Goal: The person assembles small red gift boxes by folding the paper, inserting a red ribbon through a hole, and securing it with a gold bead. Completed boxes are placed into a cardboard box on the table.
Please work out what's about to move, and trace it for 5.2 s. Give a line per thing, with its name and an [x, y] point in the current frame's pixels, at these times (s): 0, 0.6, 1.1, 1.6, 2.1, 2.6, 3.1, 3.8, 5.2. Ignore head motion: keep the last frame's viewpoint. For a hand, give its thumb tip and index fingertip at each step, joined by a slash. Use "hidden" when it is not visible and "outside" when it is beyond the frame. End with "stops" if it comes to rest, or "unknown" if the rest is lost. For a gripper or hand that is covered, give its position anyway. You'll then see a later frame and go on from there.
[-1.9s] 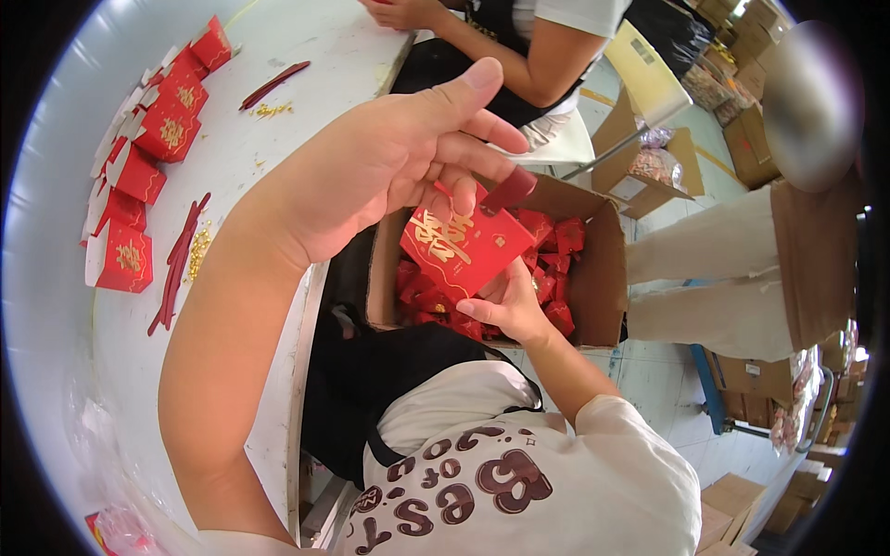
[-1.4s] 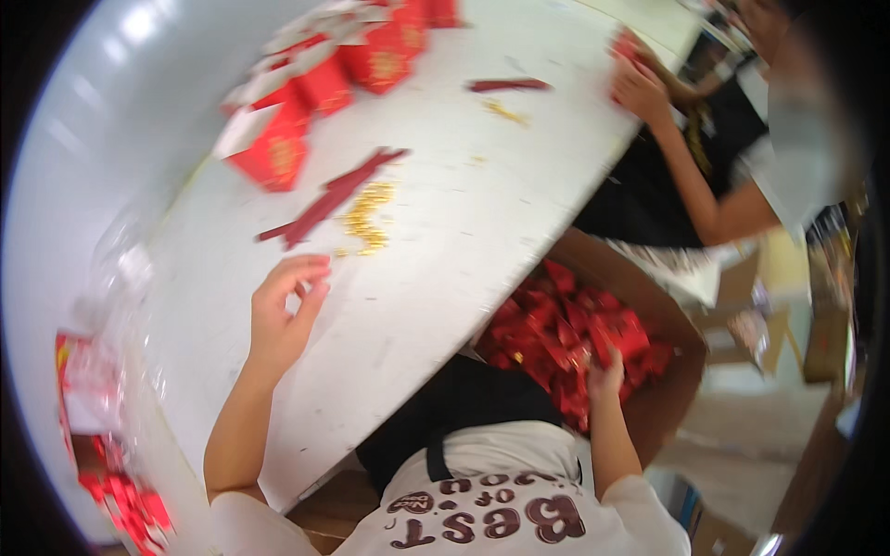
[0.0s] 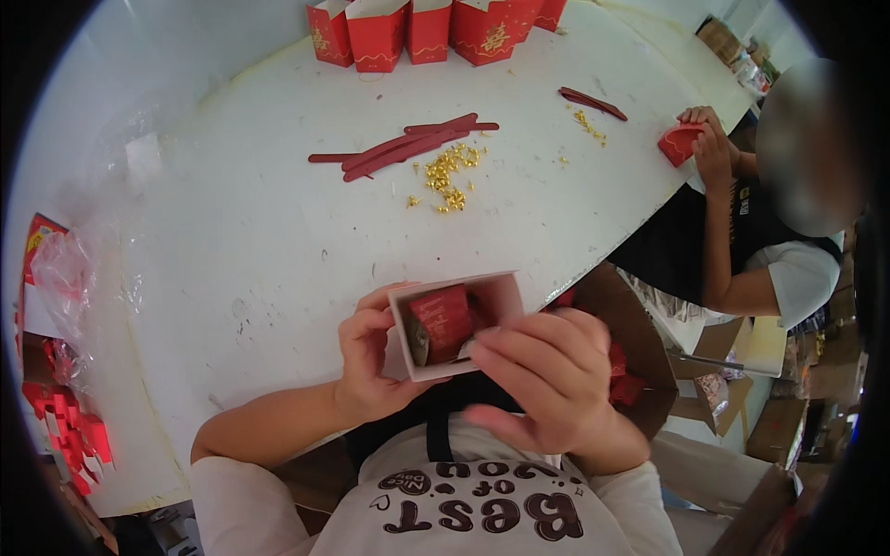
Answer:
red gift box with gold print: [453, 324] [467, 311] [469, 323] [467, 346] [466, 337] [438, 308] [444, 303] [442, 294] [440, 306]
dark red ribbon strip: hidden hidden hidden hidden hidden hidden hidden [482, 140] [433, 366]
left hand: [450, 375]/[394, 317] [434, 361]/[394, 295] [435, 347]/[417, 330] [435, 357]/[423, 348] [415, 308]/[449, 303] [401, 307]/[415, 301] [416, 308]/[420, 286] [418, 290]/[419, 271] [406, 321]/[414, 304]
right hand: [465, 420]/[490, 355] [509, 374]/[548, 245] [484, 373]/[509, 297] [489, 360]/[508, 340] [487, 304]/[488, 286] [442, 308]/[452, 280] [457, 139]/[456, 138] [485, 165]/[472, 162] [500, 209]/[489, 195]

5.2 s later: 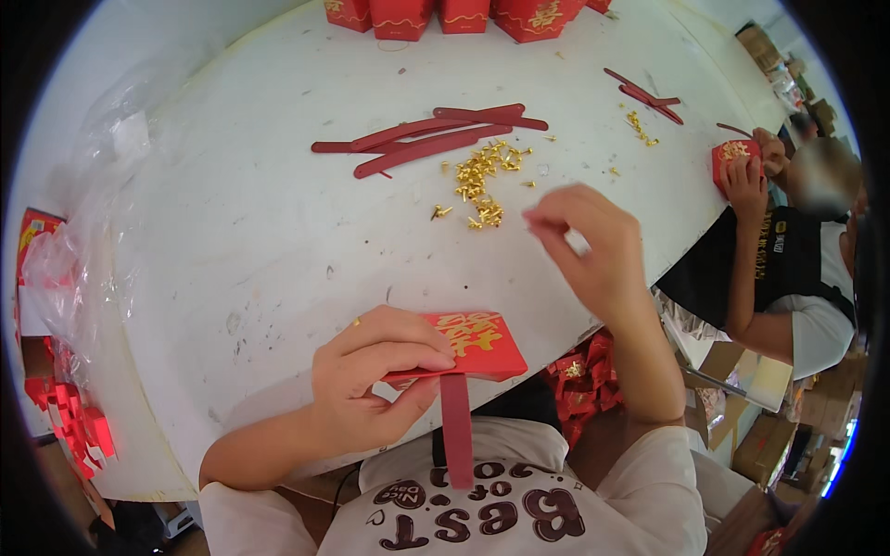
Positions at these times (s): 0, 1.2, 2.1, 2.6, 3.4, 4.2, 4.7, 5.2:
red gift box with gold print: [466, 347] [421, 417] [446, 387] [447, 378] [451, 371] [455, 363] [443, 346] [440, 345]
dark red ribbon strip: [456, 428] [339, 410] [385, 349] [465, 263] [463, 335] [453, 256] [365, 267] [381, 273]
left hand: [427, 369]/[440, 359] [366, 387]/[367, 367] [407, 384]/[432, 375] [418, 366]/[432, 345] [423, 360]/[443, 344] [434, 367]/[433, 357] [419, 341]/[420, 335] [414, 341]/[419, 331]
right hand: [543, 233]/[534, 217] [424, 410]/[373, 395] [441, 395]/[446, 368] [469, 357]/[469, 341] [458, 326]/[453, 278] [517, 209]/[510, 196] [536, 250]/[530, 240] [451, 368]/[449, 361]

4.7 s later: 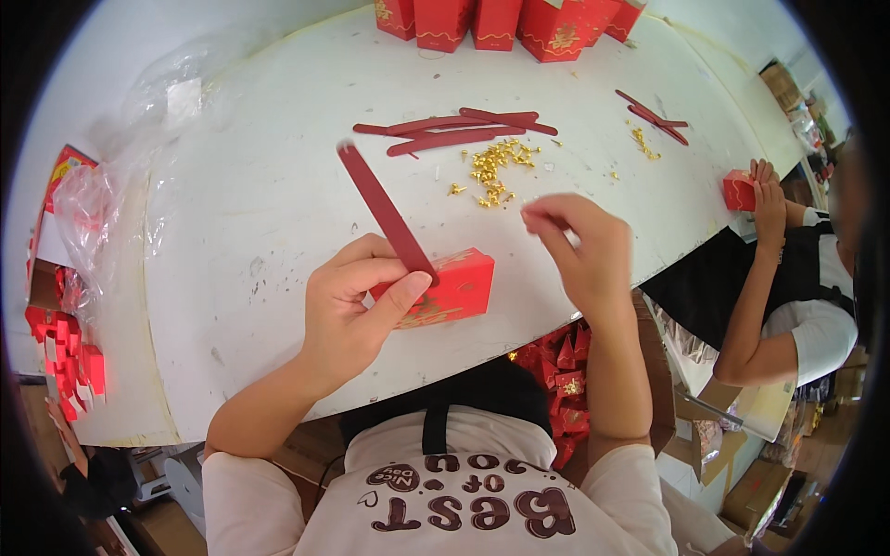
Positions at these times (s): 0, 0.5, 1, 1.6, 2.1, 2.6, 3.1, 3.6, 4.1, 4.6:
red gift box with gold print: [442, 291] [440, 289] [433, 286] [433, 286] [435, 286] [435, 287] [437, 280] [438, 311] [438, 317] [459, 328]
dark red ribbon strip: [385, 211] [398, 217] [431, 220] [409, 223] [422, 230] [422, 226] [441, 353] [412, 422] [424, 409] [409, 260]
small gold bead pin: hidden [438, 295] [436, 300] [437, 297] [440, 299] [439, 299] [443, 322] [448, 347] [451, 343] [454, 339]
left hand: [422, 283]/[424, 277] [418, 281]/[423, 275] [414, 275]/[420, 268] [413, 278]/[415, 272] [416, 278]/[415, 272] [415, 280]/[414, 270] [415, 306]/[413, 302] [433, 360]/[439, 342] [444, 344]/[437, 328] [442, 341]/[440, 329]
right hand: [534, 225]/[529, 215] [447, 309]/[445, 294] [443, 306]/[448, 290] [440, 307]/[448, 290] [441, 308]/[449, 291] [439, 310]/[450, 294] [443, 308]/[447, 295] [458, 358]/[472, 341] [465, 339]/[469, 324] [481, 306]/[462, 286]

